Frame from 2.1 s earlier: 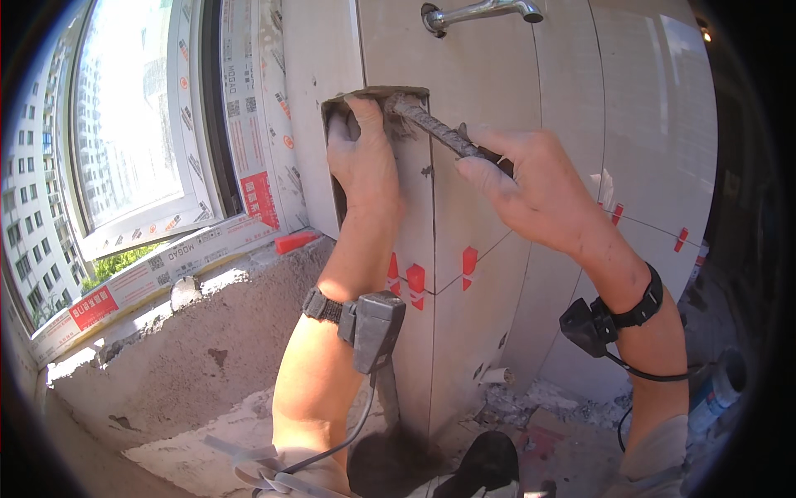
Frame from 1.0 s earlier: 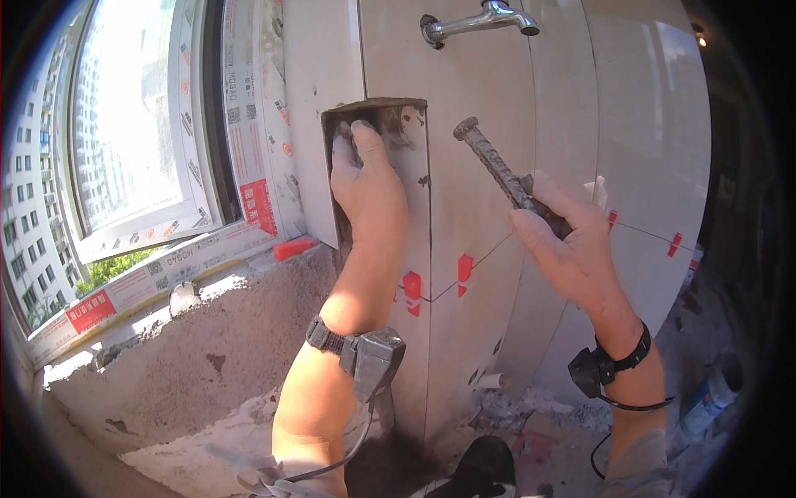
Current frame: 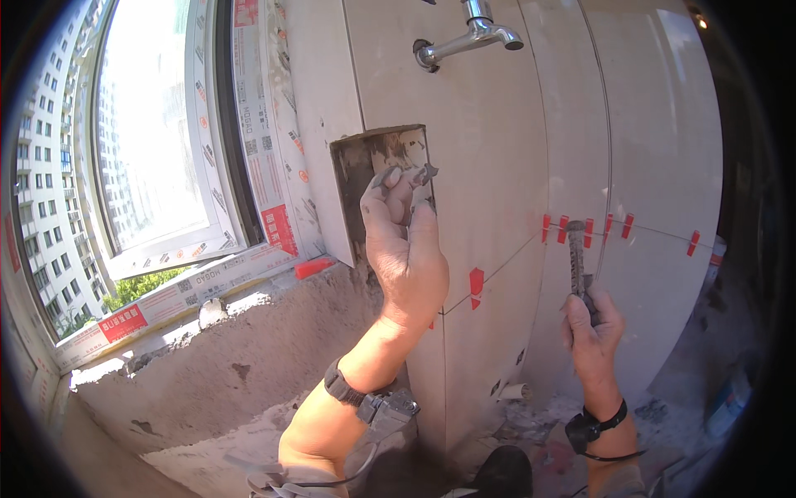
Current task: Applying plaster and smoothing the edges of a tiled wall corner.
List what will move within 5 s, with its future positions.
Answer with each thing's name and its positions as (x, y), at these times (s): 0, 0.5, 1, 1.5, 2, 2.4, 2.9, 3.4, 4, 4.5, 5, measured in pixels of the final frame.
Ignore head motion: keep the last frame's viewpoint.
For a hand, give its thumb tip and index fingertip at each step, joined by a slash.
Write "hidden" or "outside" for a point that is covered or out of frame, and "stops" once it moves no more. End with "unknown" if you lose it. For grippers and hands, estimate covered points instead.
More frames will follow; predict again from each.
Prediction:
ribbed steel rebar chisel: (578, 281) (562, 298) (555, 309) (575, 313) (561, 315) (539, 336) (535, 350) (520, 365) (480, 372) (480, 372) (480, 359)
left hand: (423, 205)/(401, 165) (411, 210)/(370, 163) (432, 194)/(436, 138) (490, 200)/(474, 134) (319, 190)/(253, 145) (289, 177)/(264, 147) (293, 295)/(288, 257) (305, 325)/(292, 291) (341, 139)/(326, 122) (328, 137)/(321, 126) (336, 149)/(316, 131)
right hand: (575, 295)/(571, 299) (555, 314)/(554, 315) (549, 324)/(548, 321) (571, 325)/(565, 322) (557, 325)/(555, 322) (536, 351)/(533, 341) (530, 365)/(528, 356) (516, 382)/(516, 367) (476, 393)/(478, 373) (476, 392)/(478, 373) (477, 377)/(473, 358)

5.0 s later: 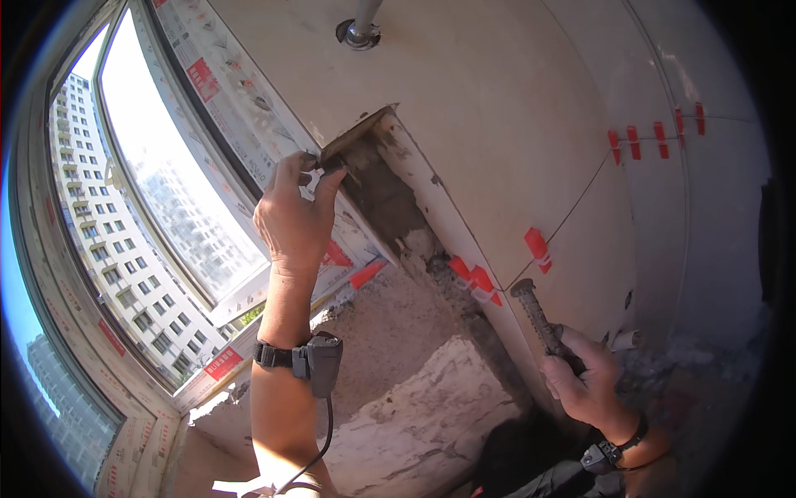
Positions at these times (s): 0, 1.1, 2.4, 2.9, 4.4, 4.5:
ribbed steel rebar chisel: (549, 336) (387, 246) (424, 271) (530, 313) (593, 349) (596, 349)
left hand: (334, 167)/(308, 160) (341, 151)/(309, 148) (334, 162)/(305, 152) (429, 182)/(384, 145) (428, 403)/(395, 387) (422, 403)/(384, 388)
right hand: (544, 359)/(542, 335) (388, 206)/(379, 228) (426, 253)/(425, 284) (532, 313)/(514, 301) (589, 356)/(584, 358) (593, 356)/(587, 358)

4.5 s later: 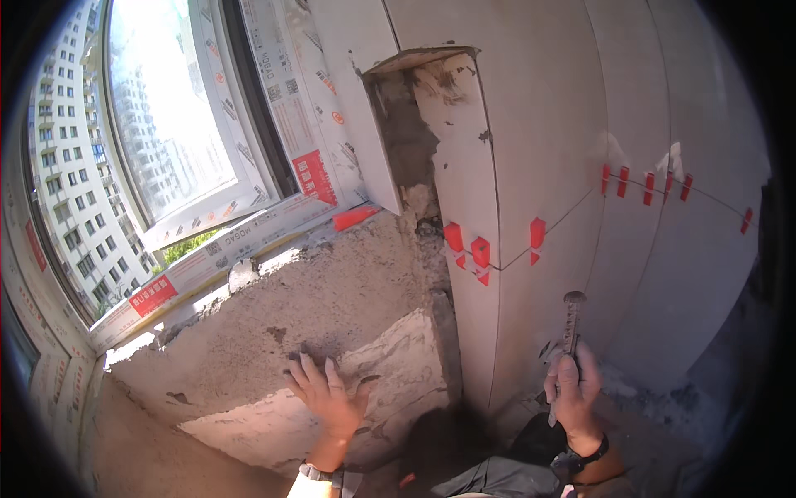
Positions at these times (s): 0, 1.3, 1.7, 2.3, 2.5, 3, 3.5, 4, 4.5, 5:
left hand: (368, 377)/(333, 354) (329, 399)/(293, 375) (415, 333)/(409, 315) (449, 237)/(441, 224) (451, 240)/(445, 225) (455, 239)/(449, 222) (456, 253)/(447, 237) (463, 316)/(461, 308) (468, 348)/(467, 340) (467, 348)/(463, 335)
right hand: (565, 355)/(558, 356) (552, 487)/(552, 489) outside (557, 477)/(560, 479) (558, 475)/(561, 476) (560, 481)/(561, 484) (570, 474)/(570, 475) (530, 267)/(519, 253) (478, 240)/(468, 231) (490, 252)/(480, 246)

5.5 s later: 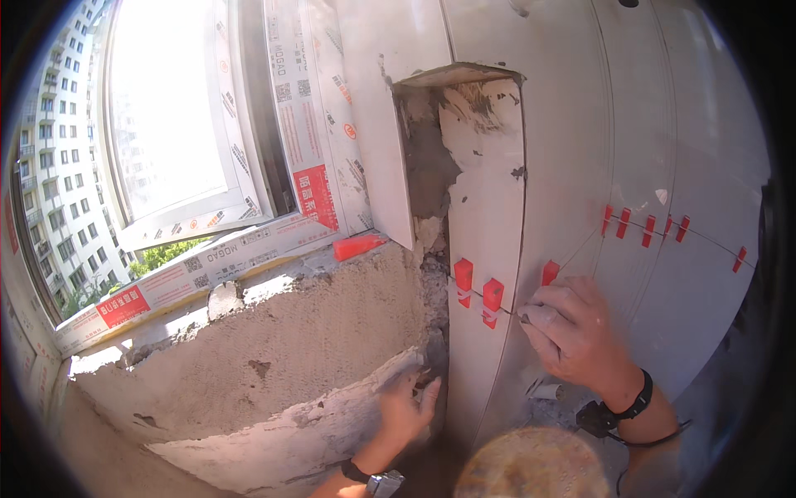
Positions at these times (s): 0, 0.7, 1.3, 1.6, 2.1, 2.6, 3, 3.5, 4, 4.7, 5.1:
left hand: (435, 380)/(424, 367) (446, 430)/(441, 425) outside outside outside outside outside outside outside outside (363, 156)/(343, 176)
right hand: (531, 322)/(534, 313) (530, 382)/(538, 378) (601, 422)/(605, 434) (627, 472)/(630, 484) unknown

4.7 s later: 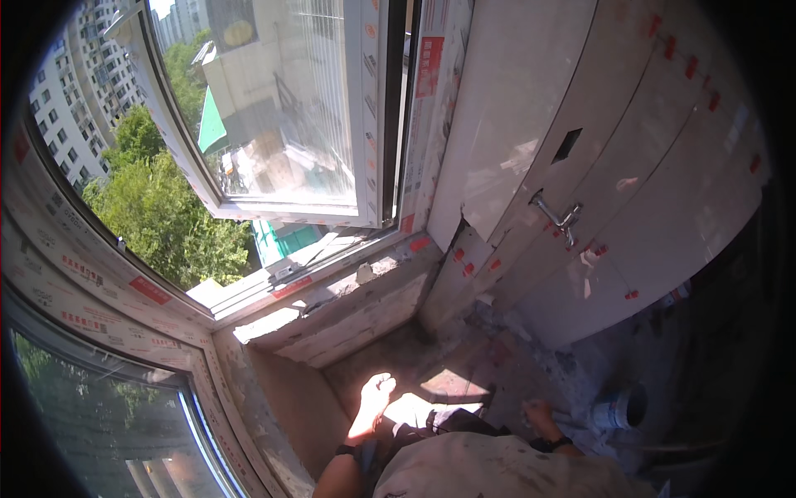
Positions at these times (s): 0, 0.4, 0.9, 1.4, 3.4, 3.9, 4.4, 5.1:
left hand: (391, 378)/(389, 374) (445, 234)/(424, 215) (439, 275)/(437, 276) (428, 277)/(423, 267) (395, 299)/(395, 292) (396, 302)/(396, 294) (398, 302)/(398, 294) (390, 304)/(389, 295)
right hand: (523, 400)/(522, 405) (531, 409)/(534, 408) (536, 413)/(535, 407) (500, 291)/(489, 293) (448, 266)/(452, 270) (445, 265)/(451, 265) (443, 257)/(448, 258) (440, 248)/(441, 252)

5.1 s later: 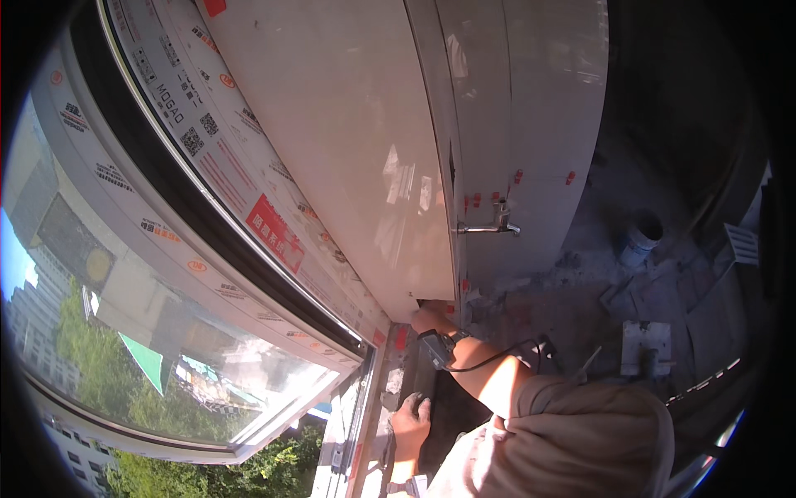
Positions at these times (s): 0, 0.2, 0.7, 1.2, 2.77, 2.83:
left hand: (430, 396)/(421, 389) (437, 392)/(429, 384) (440, 396)/(431, 389) (444, 399)/(436, 392) (411, 450)/(402, 462) (437, 439)/(429, 450)
right hand: (413, 308)/(417, 309) (427, 281)/(430, 282) (426, 310)/(430, 308) (448, 321)/(454, 307) (586, 352)/(587, 359) (596, 354)/(596, 359)

